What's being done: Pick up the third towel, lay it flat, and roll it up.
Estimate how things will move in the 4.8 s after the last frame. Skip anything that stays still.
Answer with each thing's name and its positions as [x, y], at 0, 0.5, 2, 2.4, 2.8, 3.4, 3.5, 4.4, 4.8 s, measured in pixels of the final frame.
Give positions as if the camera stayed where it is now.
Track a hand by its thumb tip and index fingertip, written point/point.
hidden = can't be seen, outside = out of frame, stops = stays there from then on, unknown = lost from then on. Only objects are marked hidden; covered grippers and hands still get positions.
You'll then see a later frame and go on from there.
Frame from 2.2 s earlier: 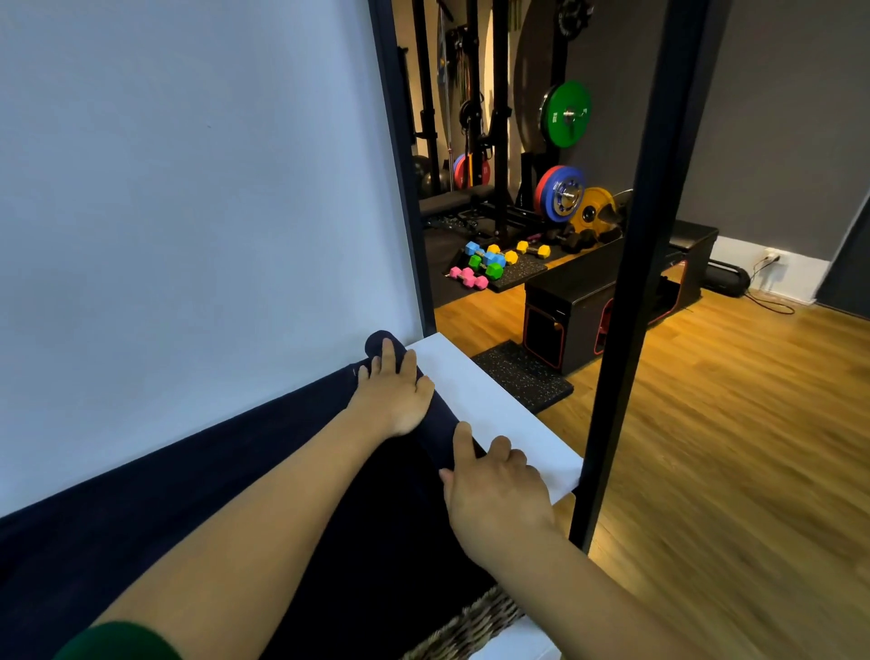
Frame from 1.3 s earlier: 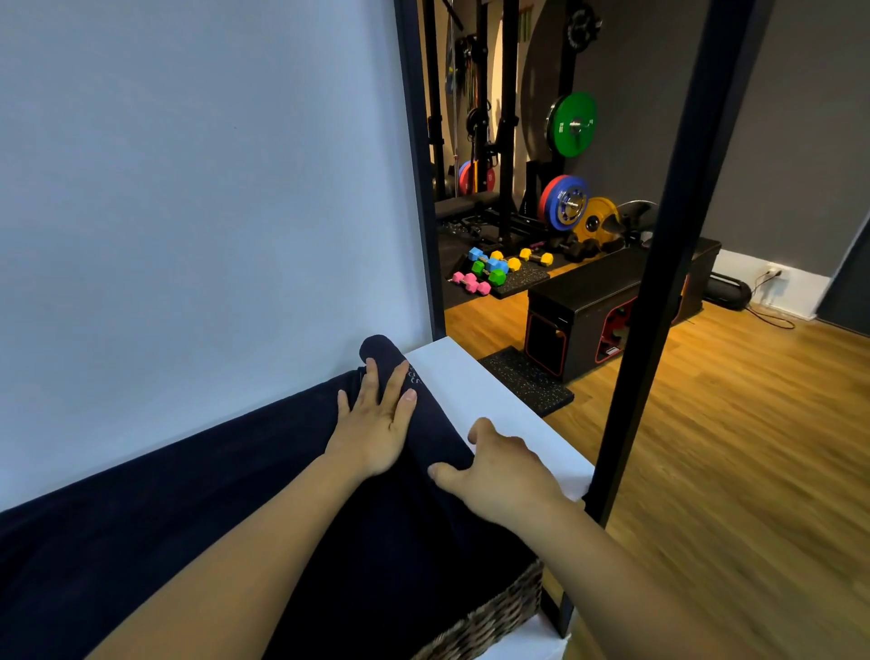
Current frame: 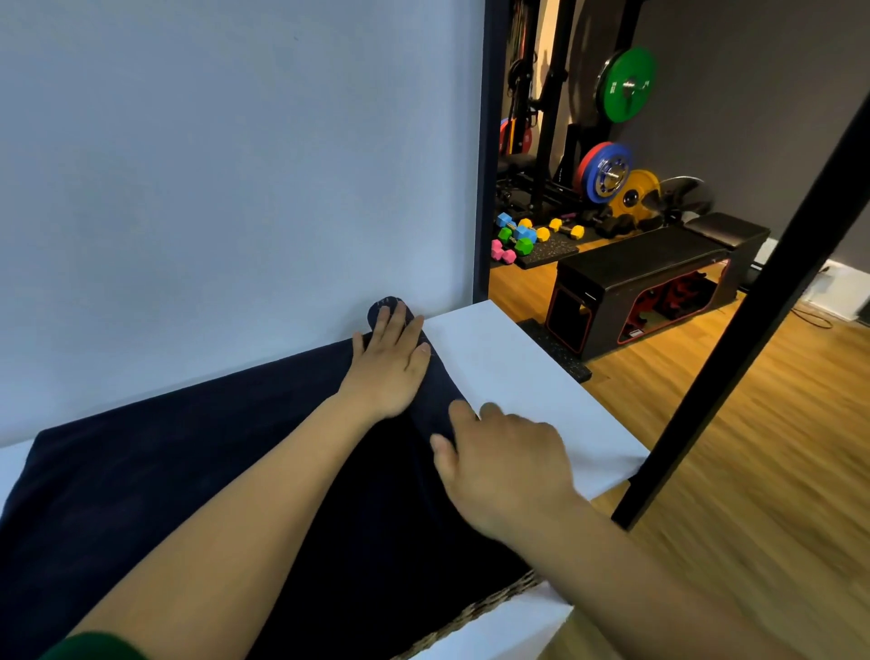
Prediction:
navy towel: [374, 469] [368, 468] [456, 444] [449, 448] [443, 445] [432, 450] [436, 451] [406, 452] [409, 457]
left hand: [419, 343]/[416, 314] [418, 341]/[403, 317] [501, 328]/[515, 320] [487, 321]/[496, 317] [476, 330]/[489, 307] [462, 337]/[470, 314] [460, 336]/[470, 314] [474, 332]/[474, 323] [450, 337]/[459, 312]
right hand: [436, 442]/[472, 411] [423, 461]/[459, 396] [504, 408]/[532, 354] [497, 417]/[528, 355] [507, 418]/[513, 353] [486, 413]/[493, 370] [485, 408]/[494, 371] [451, 448]/[446, 378] [446, 454]/[446, 371]

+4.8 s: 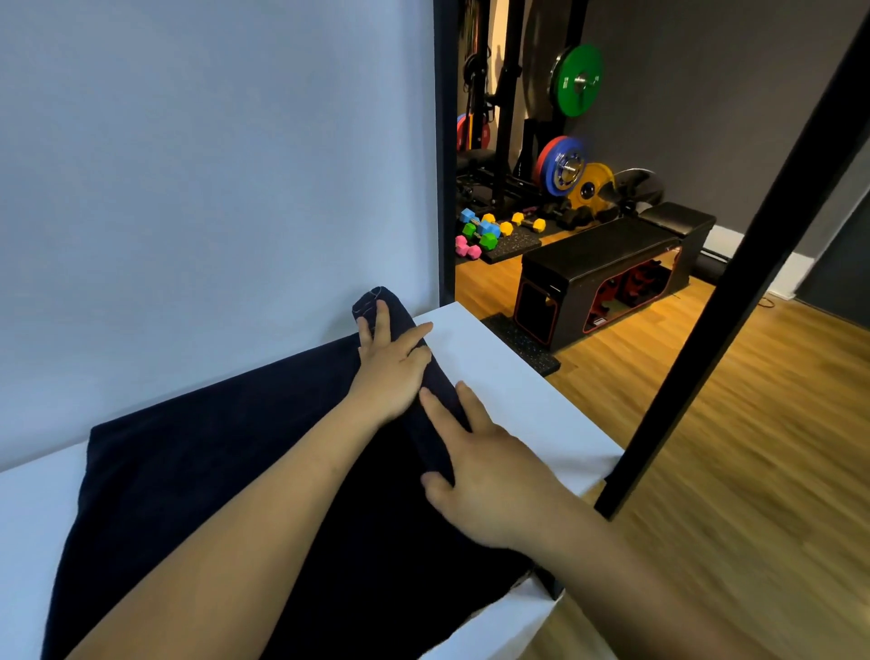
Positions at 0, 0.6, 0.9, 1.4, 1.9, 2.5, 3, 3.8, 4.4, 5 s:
navy towel: [381, 476] [434, 458] [396, 470] [366, 455] [401, 451] [358, 473] [358, 465] [443, 434] [420, 442] [417, 446]
left hand: [417, 345]/[426, 317] [473, 321]/[477, 295] [446, 329]/[449, 301] [408, 323]/[399, 313] [440, 331]/[440, 314] [393, 337]/[408, 319] [360, 352]/[367, 325] [461, 323]/[463, 292] [422, 370]/[427, 332] [409, 359]/[411, 337]
right hand: [419, 473]/[414, 384] [493, 430]/[475, 351] [435, 444]/[446, 372] [369, 501]/[394, 406] [439, 413]/[447, 350] [404, 464]/[395, 383] [384, 461]/[396, 376] [492, 402]/[500, 332] [399, 461]/[425, 372] [435, 417]/[447, 344]

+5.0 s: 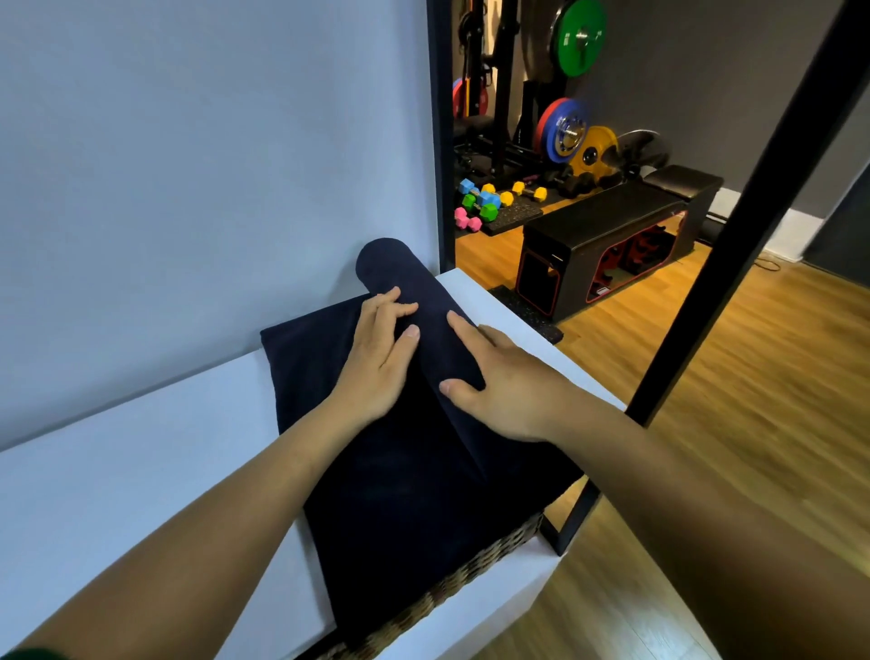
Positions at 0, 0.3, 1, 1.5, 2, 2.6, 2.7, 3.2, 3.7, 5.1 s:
navy towel: [421, 408] [397, 402] [406, 391] [362, 396] [354, 402] [347, 404] [348, 399] [349, 399] [344, 417] [100, 536]
left hand: [411, 323]/[412, 302] [423, 289]/[428, 276] [359, 310]/[348, 276] [362, 306]/[380, 277] [348, 319]/[355, 278] [353, 336]/[348, 293] [350, 333]/[342, 289] [339, 328]/[315, 273] [338, 330]/[328, 287] outside
right hand: [439, 378]/[448, 306] [411, 407]/[403, 329] [395, 401]/[420, 325] [369, 446]/[364, 336] [308, 489]/[290, 406] [261, 558]/[266, 452] [255, 569]/[265, 455] [256, 553]/[260, 454] [234, 531]/[237, 443] [39, 495]/[133, 415]

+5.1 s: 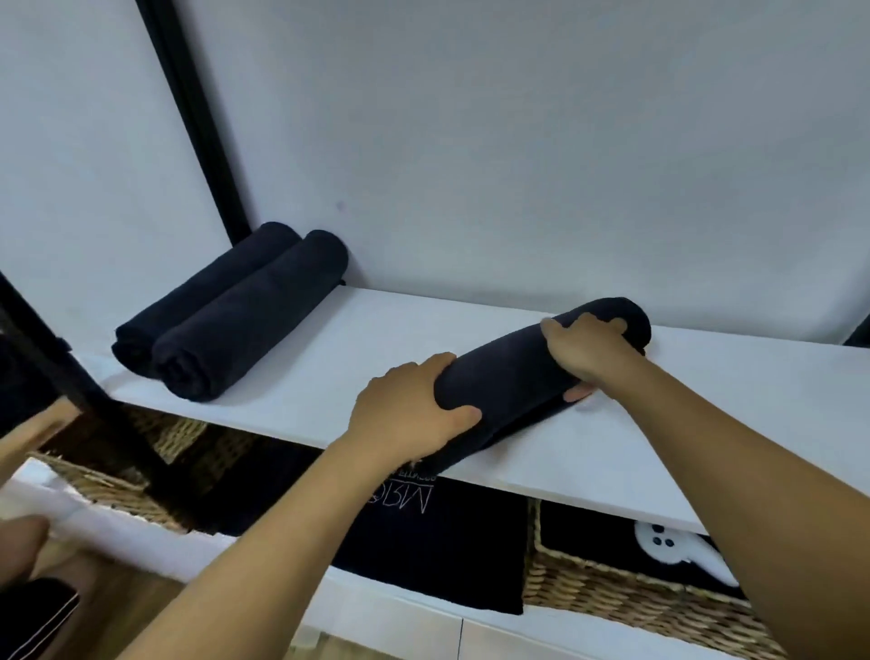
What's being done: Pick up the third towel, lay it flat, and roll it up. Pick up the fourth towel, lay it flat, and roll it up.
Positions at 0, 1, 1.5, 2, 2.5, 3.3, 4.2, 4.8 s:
navy towel: [514, 377] [381, 320] [382, 308] [365, 329] [328, 302] stops
navy towel with white logo: [408, 531] [408, 531] [408, 531] [408, 531] [408, 531] [369, 506] [354, 581] [369, 637]
left hand: [481, 407]/[468, 365] [304, 368]/[313, 349] [306, 364]/[313, 338] [298, 446]/[295, 390] [282, 589]/[279, 552] [258, 513]/[259, 537] [223, 571]/[222, 560] [165, 539]/[177, 532]
right hand: [551, 330]/[592, 318] [315, 281]/[353, 260] [324, 289]/[336, 273] [311, 394]/[326, 378] [293, 602]/[344, 568] [484, 592]/[494, 615] outside outside

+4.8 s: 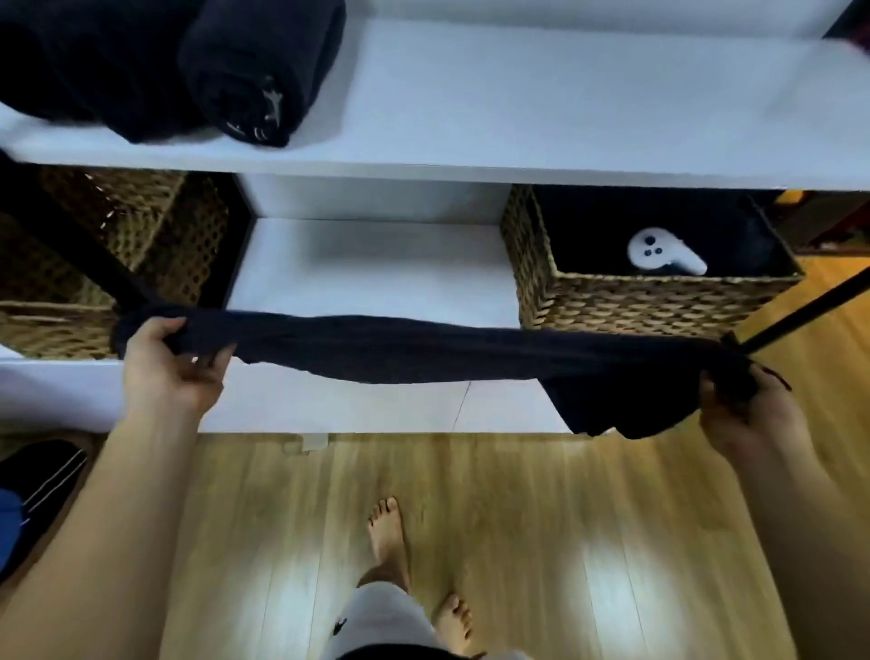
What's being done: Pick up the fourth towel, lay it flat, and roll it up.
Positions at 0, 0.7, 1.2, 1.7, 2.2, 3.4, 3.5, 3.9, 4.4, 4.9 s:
navy towel with white logo: [442, 351] [764, 128] [662, 123] [681, 80] [812, 19] outside outside outside [854, 24] outside
left hand: [189, 316]/[197, 312] [409, 1]/[382, 4] [406, 16]/[391, 26] [508, 16]/[484, 6] [608, 71]/[579, 48] [542, 144]/[525, 77] [659, 146]/[670, 86] outside outside outside
right hand: [738, 363]/[727, 353] outside outside [752, 47]/[753, 38] [794, 90]/[781, 71] [806, 148]/[799, 89] [858, 148]/[847, 99] outside outside outside

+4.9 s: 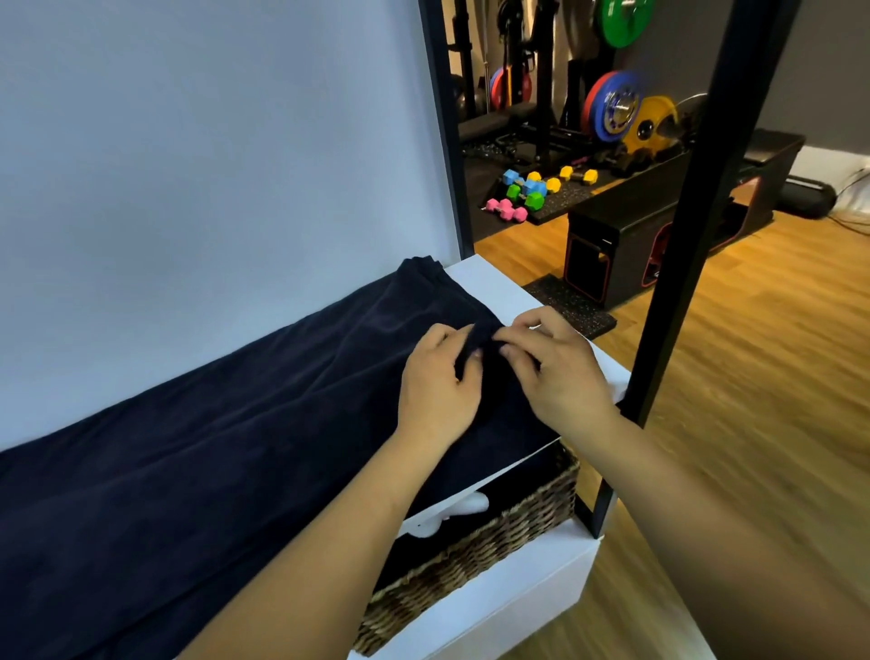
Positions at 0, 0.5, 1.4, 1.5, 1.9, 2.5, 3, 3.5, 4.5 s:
navy towel with white logo: [279, 456] [342, 442] [312, 439] [303, 427] [380, 424] [393, 409] [409, 396] [420, 385] [256, 463]
left hand: [483, 349]/[480, 328] [362, 247]/[358, 285] [566, 431]/[554, 427] [540, 403]/[544, 413] [486, 298]/[454, 289] [438, 273]/[432, 259] [442, 250]/[447, 246] [443, 259]/[448, 249] [118, 541]/[85, 532]
right hand: [507, 345]/[498, 336] [536, 430]/[527, 419] [585, 426]/[571, 399] [558, 428]/[548, 399] [549, 441]/[545, 414] [551, 443]/[543, 420] [553, 438]/[540, 423] [544, 422]/[559, 433] [336, 367]/[342, 326]

